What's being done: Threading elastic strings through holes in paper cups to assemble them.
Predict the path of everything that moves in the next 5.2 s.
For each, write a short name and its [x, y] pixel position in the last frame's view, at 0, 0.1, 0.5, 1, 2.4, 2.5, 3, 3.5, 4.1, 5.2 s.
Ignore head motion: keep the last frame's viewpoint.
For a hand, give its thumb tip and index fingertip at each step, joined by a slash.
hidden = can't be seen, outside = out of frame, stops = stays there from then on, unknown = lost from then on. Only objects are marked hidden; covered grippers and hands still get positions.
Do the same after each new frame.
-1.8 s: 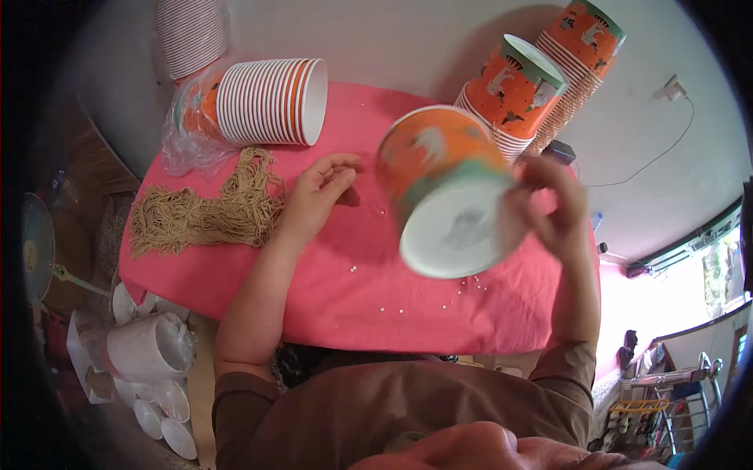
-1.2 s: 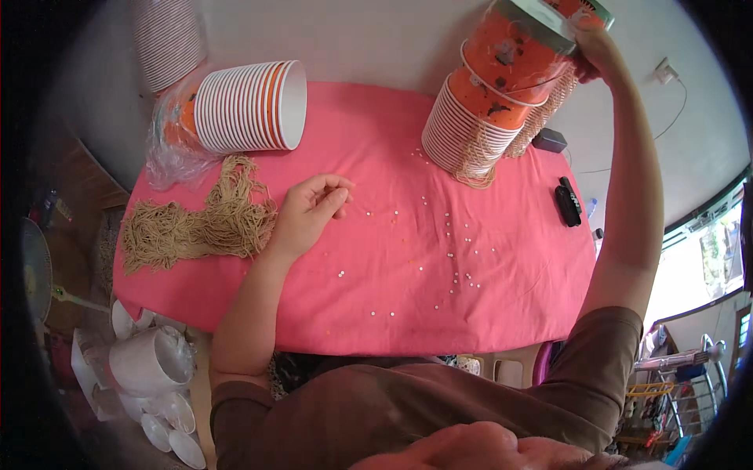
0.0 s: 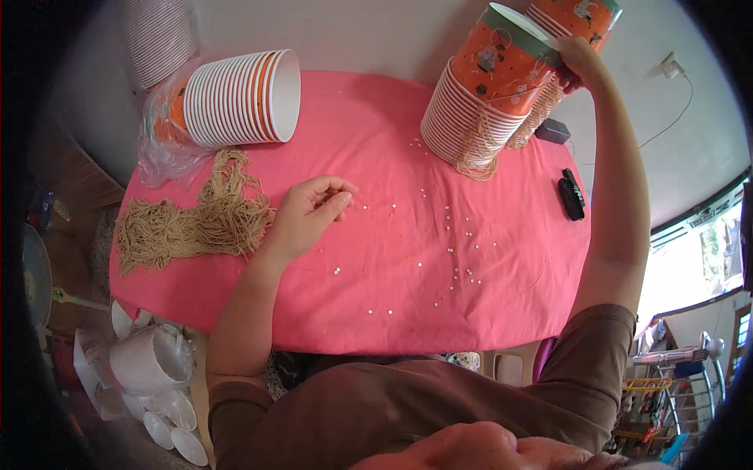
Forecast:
orange paper cup with printed figures: [282, 95] [282, 95] [282, 95] [282, 95] [353, 128] [348, 133] [353, 168] [375, 179] [372, 179] [376, 175]
right hand: [547, 41]/[556, 65] [548, 41]/[555, 67] [566, 57]/[538, 90] [412, 143]/[417, 131] [409, 172]/[397, 161] [398, 188]/[384, 178] [433, 184]/[432, 172] [425, 187]/[419, 176] [431, 190]/[420, 179] [417, 206]/[417, 188]

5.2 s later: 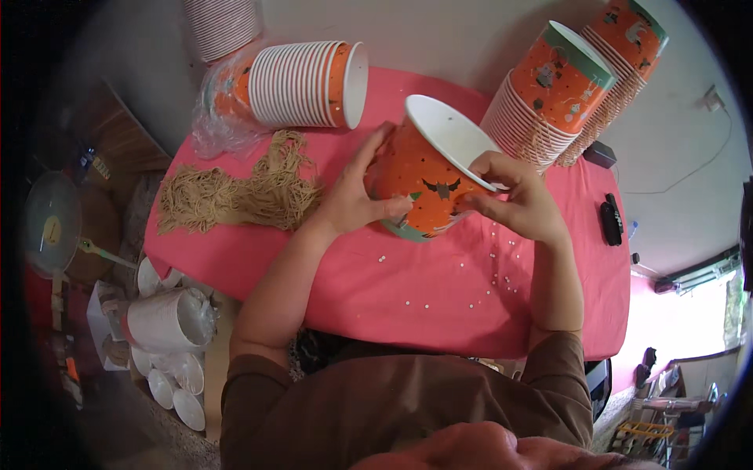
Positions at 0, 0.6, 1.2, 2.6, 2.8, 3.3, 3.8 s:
orange paper cup with printed figures: [435, 169] [441, 168] [447, 177] [433, 185] stops
tan elastic string: hidden hidden [352, 231] [403, 204] [473, 198] [472, 199] [412, 205]
left hand: [407, 200]/[382, 124] [328, 239]/[323, 238] [413, 244]/[410, 240] [355, 219]/[359, 212] [347, 236]/[357, 229] [389, 222]/[388, 206] [402, 232]/[406, 212]
right hand: [471, 204]/[472, 187] [451, 217]/[451, 206] [454, 227]/[451, 211] [587, 165]/[586, 158] [627, 177]/[629, 179] [493, 195]/[487, 178] [481, 190]/[478, 187]

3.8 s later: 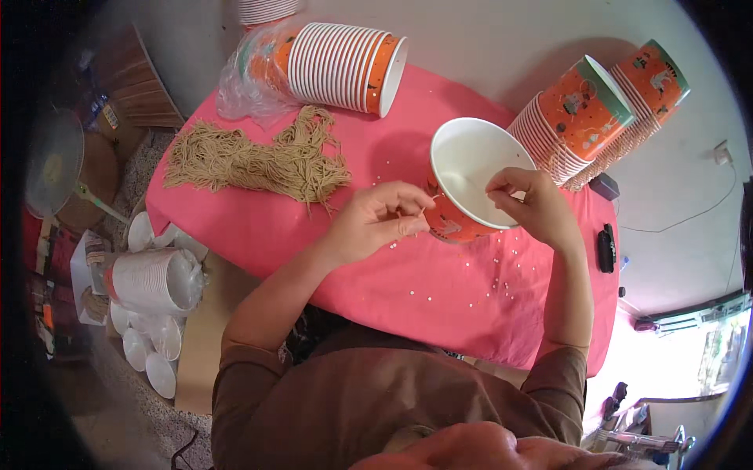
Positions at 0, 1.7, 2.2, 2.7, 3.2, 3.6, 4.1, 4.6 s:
tan elastic string: [433, 197] [415, 251] stops
left hand: [420, 221]/[428, 203] [426, 176]/[433, 176] [416, 179]/[424, 183] [417, 187]/[418, 180] [414, 181]/[415, 178] [409, 178]/[418, 180] [412, 185]/[421, 183] [424, 189]/[429, 187]
right hand: [497, 195]/[495, 192] [453, 175]/[455, 164] [439, 180]/[445, 172] [432, 178]/[440, 177] [425, 192]/[435, 176] [433, 196]/[435, 180] [443, 191]/[443, 177] [449, 195]/[454, 186]

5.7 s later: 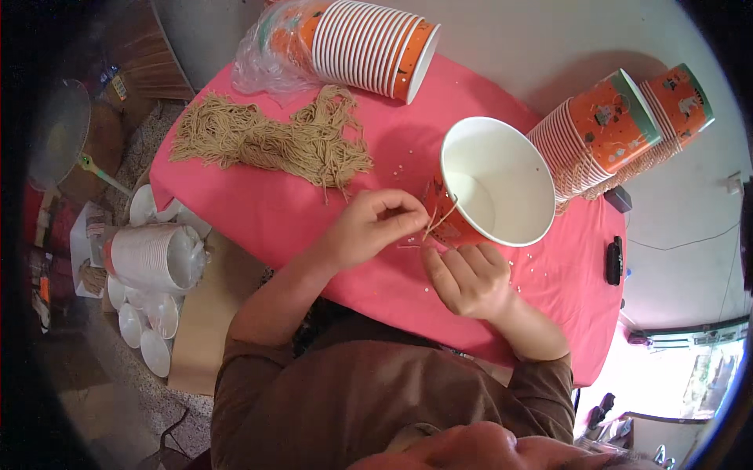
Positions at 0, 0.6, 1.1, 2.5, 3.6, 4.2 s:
orange paper cup with printed figures: [492, 184] [492, 184] [492, 184] [516, 174] [534, 167] [504, 167]
tan elastic string: [431, 229] [433, 219] [437, 222] [416, 238] [558, 185] [552, 149]
left hand: [420, 215]/[422, 219] [420, 225]/[432, 233] [425, 235]/[428, 234] [463, 184]/[458, 184] [490, 218]/[504, 197] [458, 101]/[455, 90]
right hand: [441, 266]/[434, 247] [417, 251]/[415, 248] [419, 247]/[422, 260] [409, 268]/[417, 265] [572, 195]/[558, 210] [600, 206]/[583, 208]

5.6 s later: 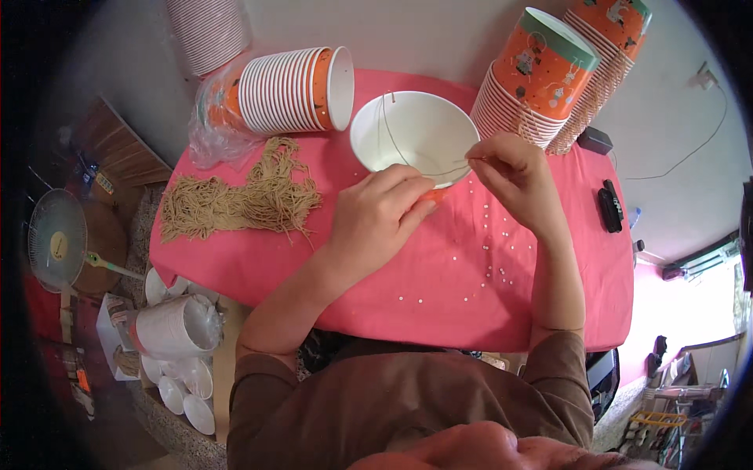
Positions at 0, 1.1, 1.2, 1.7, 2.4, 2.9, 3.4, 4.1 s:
orange paper cup with printed figures: [414, 146] [467, 149] [467, 149] [460, 157] [453, 157] [443, 158] [431, 162] [431, 162]
tan elastic string: [414, 169] [449, 147] [449, 147] [452, 153] [450, 172] [417, 163] [418, 163] [417, 169]
left hand: [429, 200]/[427, 187] [413, 222]/[425, 206] [413, 222]/[425, 205] [415, 204]/[423, 187] [403, 177]/[400, 171] [407, 165]/[409, 161] [407, 166]/[414, 164] [407, 174]/[414, 167]
right hand: [477, 163]/[473, 161] [457, 211]/[461, 205] [459, 211]/[457, 204] [452, 220]/[446, 208] [461, 182]/[456, 169] [448, 172]/[439, 163] [431, 164]/[426, 147] [433, 170]/[433, 158]

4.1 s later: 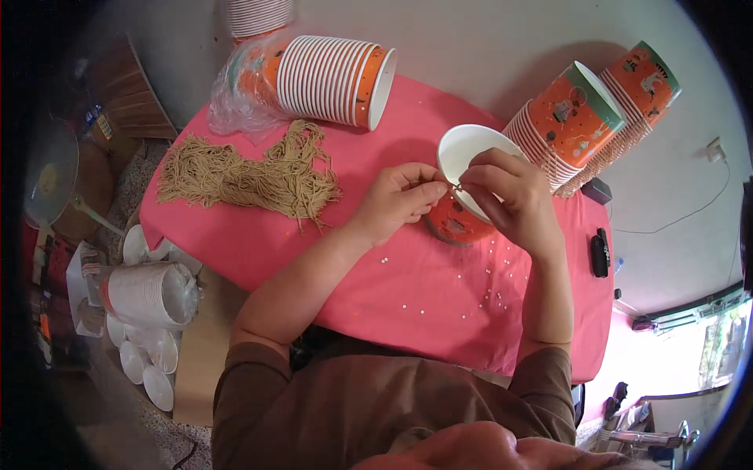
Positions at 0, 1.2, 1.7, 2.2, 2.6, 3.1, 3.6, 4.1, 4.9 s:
orange paper cup with printed figures: [478, 183] [478, 183] [478, 183] [478, 183] [478, 183] [478, 183] [478, 183] [478, 183] [453, 171]
tan elastic string: [454, 187] [445, 182] [446, 192] [451, 189] [456, 193] [463, 198] [463, 215] [461, 220] [468, 195]
left hand: [441, 189]/[448, 184] [438, 186]/[438, 184] [430, 187]/[435, 187] [436, 187]/[439, 191] [443, 194]/[446, 192] [446, 201]/[450, 198] [433, 192]/[437, 186] [431, 237]/[433, 240] [430, 211]/[428, 220]
right hand: [471, 191]/[476, 180] [451, 183]/[465, 190] [449, 202]/[454, 188] [466, 192]/[469, 185] [470, 198]/[475, 193] [477, 200]/[481, 196] [461, 236]/[468, 229] [442, 264]/[435, 246] [454, 241]/[452, 231]

